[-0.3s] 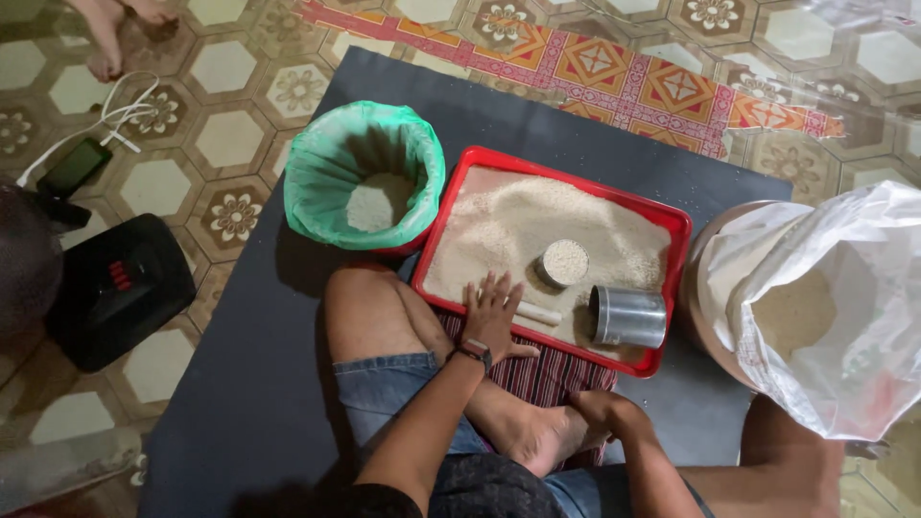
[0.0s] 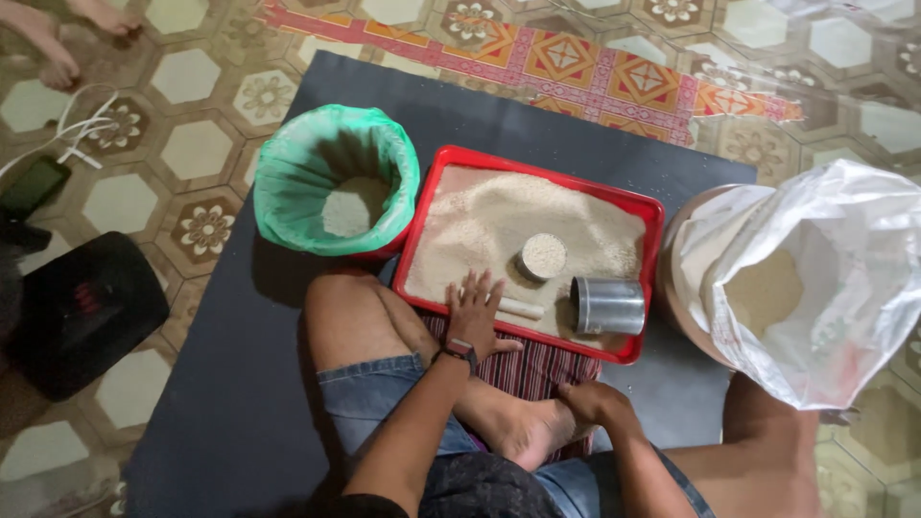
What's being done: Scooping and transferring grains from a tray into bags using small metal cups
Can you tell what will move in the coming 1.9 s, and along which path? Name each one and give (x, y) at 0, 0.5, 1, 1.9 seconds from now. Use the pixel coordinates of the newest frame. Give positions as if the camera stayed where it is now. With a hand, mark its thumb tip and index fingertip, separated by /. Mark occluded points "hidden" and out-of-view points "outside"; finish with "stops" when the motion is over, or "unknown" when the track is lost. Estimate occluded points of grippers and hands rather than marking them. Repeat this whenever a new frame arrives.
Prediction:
right hand: (564, 388)/(579, 403) (558, 375)/(585, 401) (567, 374)/(581, 405) (571, 381)/(580, 380)

